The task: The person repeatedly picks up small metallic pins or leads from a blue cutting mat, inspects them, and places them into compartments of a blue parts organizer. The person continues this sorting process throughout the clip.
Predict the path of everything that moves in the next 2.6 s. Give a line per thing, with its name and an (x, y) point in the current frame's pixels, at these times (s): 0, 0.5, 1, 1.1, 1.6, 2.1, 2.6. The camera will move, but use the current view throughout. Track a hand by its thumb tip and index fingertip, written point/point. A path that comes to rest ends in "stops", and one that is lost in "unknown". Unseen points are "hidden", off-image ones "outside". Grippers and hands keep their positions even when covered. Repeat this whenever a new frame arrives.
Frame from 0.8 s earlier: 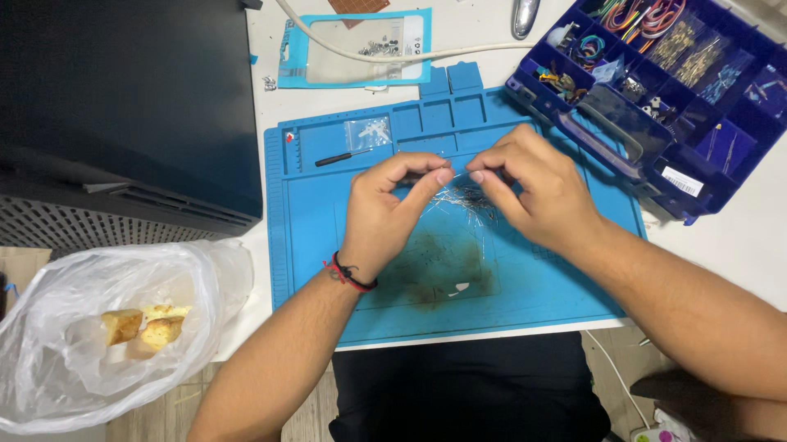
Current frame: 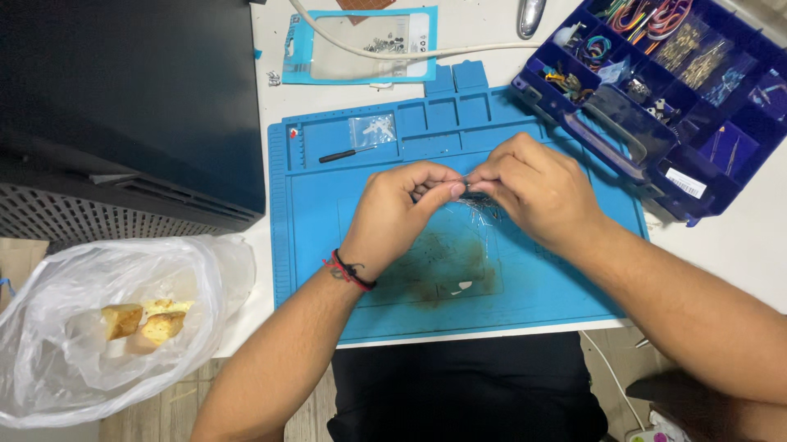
left hand: (460, 187)/(461, 181) (463, 186)/(463, 180) (458, 180)/(460, 175) (457, 179)/(458, 176) (457, 180)/(459, 177) (465, 186)/(469, 178) (475, 196)/(473, 176)

